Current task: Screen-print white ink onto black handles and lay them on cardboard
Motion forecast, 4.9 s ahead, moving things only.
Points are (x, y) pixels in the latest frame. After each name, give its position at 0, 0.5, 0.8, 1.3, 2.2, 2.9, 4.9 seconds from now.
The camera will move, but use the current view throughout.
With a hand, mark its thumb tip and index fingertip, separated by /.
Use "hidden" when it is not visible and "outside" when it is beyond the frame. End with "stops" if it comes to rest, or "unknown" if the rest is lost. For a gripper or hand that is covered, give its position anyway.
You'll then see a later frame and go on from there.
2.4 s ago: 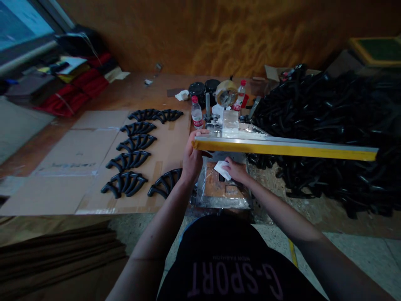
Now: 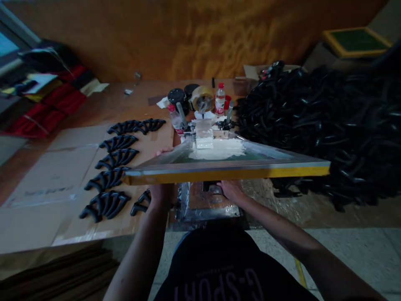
aluminium screen frame with yellow tape: (222, 158) (210, 153) (213, 152) (222, 152) (220, 183) (216, 183) (216, 183)
ink-covered squeegee: (204, 134) (204, 134) (204, 134) (204, 134) (204, 134) (208, 189) (212, 127)
black handle: (211, 185) (249, 181) (249, 181) (249, 181) hidden hidden (135, 213)
left hand: (178, 159)/(178, 152) (181, 166)/(177, 162) (178, 160)/(177, 159) (163, 155)/(171, 153) (176, 185)/(183, 180) (190, 191)/(189, 184) (145, 210)/(146, 217)
right hand: (219, 184)/(218, 183) (273, 176)/(267, 175) (276, 174)/(268, 175) (276, 173)/(270, 174) unknown

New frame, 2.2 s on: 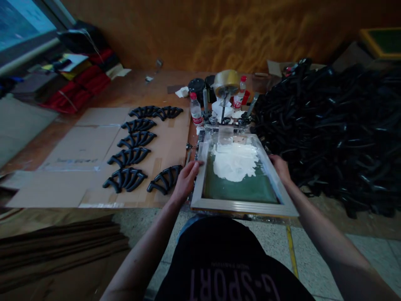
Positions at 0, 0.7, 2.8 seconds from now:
ink-covered squeegee: (228, 141) (224, 174) (231, 117)
left hand: (199, 164)/(203, 162) (205, 176)/(203, 170) (160, 188)/(161, 195)

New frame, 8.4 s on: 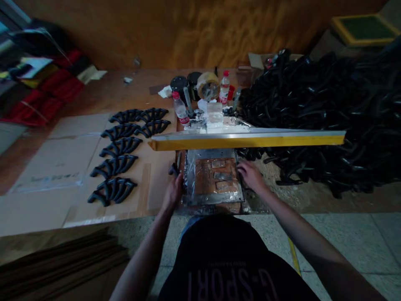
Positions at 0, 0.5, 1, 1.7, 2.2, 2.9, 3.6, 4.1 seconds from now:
aluminium screen frame with yellow tape: (232, 135) (232, 135) (225, 170) (222, 169) (222, 169) (238, 137) (238, 133) (238, 133)
ink-covered squeegee: (215, 115) (215, 115) (215, 115) (212, 172) (214, 171) (216, 116) stops
black handle: (174, 171) (164, 182) stops
black handle: hidden (223, 174) hidden hidden hidden (218, 169) (180, 178) (153, 184)
left hand: (186, 176)/(193, 180) (173, 157)/(176, 162) (189, 173)/(192, 168) (196, 178)/(193, 170) (196, 178)/(192, 170) (180, 147)/(191, 145) unknown
right hand: (237, 174)/(234, 172) (230, 172)/(223, 168) unknown

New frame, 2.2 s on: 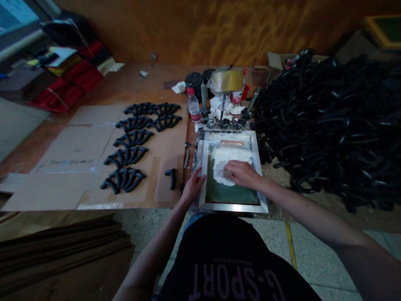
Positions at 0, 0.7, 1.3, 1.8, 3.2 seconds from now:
aluminium screen frame with yellow tape: (232, 170) (254, 140) (252, 135) (252, 135) (238, 170)
ink-covered squeegee: (224, 171) (231, 116) stops
black handle: hidden (227, 170) (188, 175) (162, 178) (165, 180)
left hand: (205, 176)/(201, 168) (196, 145)/(205, 143) unknown
right hand: (227, 174)/(222, 172) (234, 170)/(238, 169) unknown

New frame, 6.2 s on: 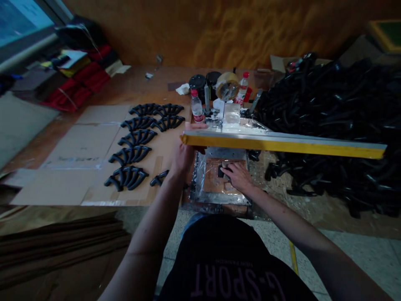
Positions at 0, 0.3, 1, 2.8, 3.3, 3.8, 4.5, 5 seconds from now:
aluminium screen frame with yellow tape: (254, 137) (238, 170) (233, 169) (233, 169) (261, 137) (239, 169) (232, 170) (232, 170)
ink-covered squeegee: (231, 116) (231, 116) (226, 167) (236, 116) (236, 116) (236, 116) (226, 178) (225, 153)
black handle: (226, 171) hidden hidden (153, 183) stops
black handle: hidden hidden hidden (266, 170) (230, 168) hidden hidden hidden
left hand: (188, 125)/(201, 128) (201, 169)/(205, 166) (206, 177)/(202, 169) (160, 183)/(160, 189) (182, 142)/(191, 146) (199, 167)/(204, 163) (205, 178)/(203, 170) (205, 176)/(203, 168)
right hand: (228, 175)/(221, 170) (261, 155)/(256, 149) (234, 176)/(232, 178) (272, 177)/(263, 177) (240, 168)/(241, 166) unknown

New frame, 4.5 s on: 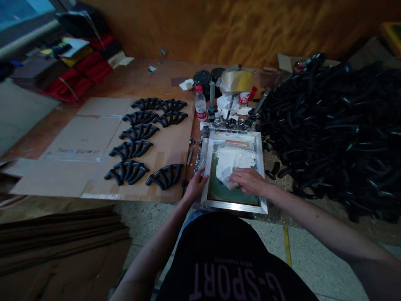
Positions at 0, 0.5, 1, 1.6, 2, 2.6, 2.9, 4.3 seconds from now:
aluminium screen frame with yellow tape: (234, 169) (234, 169) (266, 135) (263, 132) stops
ink-covered squeegee: (228, 177) (229, 152) (239, 115) stops
black handle: (179, 171) (179, 171) (179, 171) (179, 171) (179, 171) (179, 171) (179, 167) (175, 127)
black handle: (172, 173) (172, 173) (172, 173) (172, 173) (172, 173) (172, 173) (170, 167) (169, 127)
black handle: (164, 176) (164, 176) (164, 176) (164, 176) (164, 176) (164, 176) (160, 169) (163, 128)
black handle: (155, 180) (155, 180) (155, 180) (155, 180) (155, 180) (155, 180) (152, 171) (157, 129)
black handle: hidden hidden (231, 170) (160, 180) (156, 183) (150, 187) (144, 179) (151, 132)
black handle: hidden hidden hidden hidden (260, 165) (217, 171) (226, 169) hidden
left hand: (207, 176)/(205, 168) (207, 175)/(205, 166) (198, 130)/(207, 127) (168, 179)/(176, 182) unknown
right hand: (237, 180)/(232, 182) (230, 158)/(227, 150) (249, 159)/(252, 161) (260, 175)/(252, 171) (255, 169)/(256, 163) (214, 173)/(211, 174) (178, 177)/(177, 179) unknown

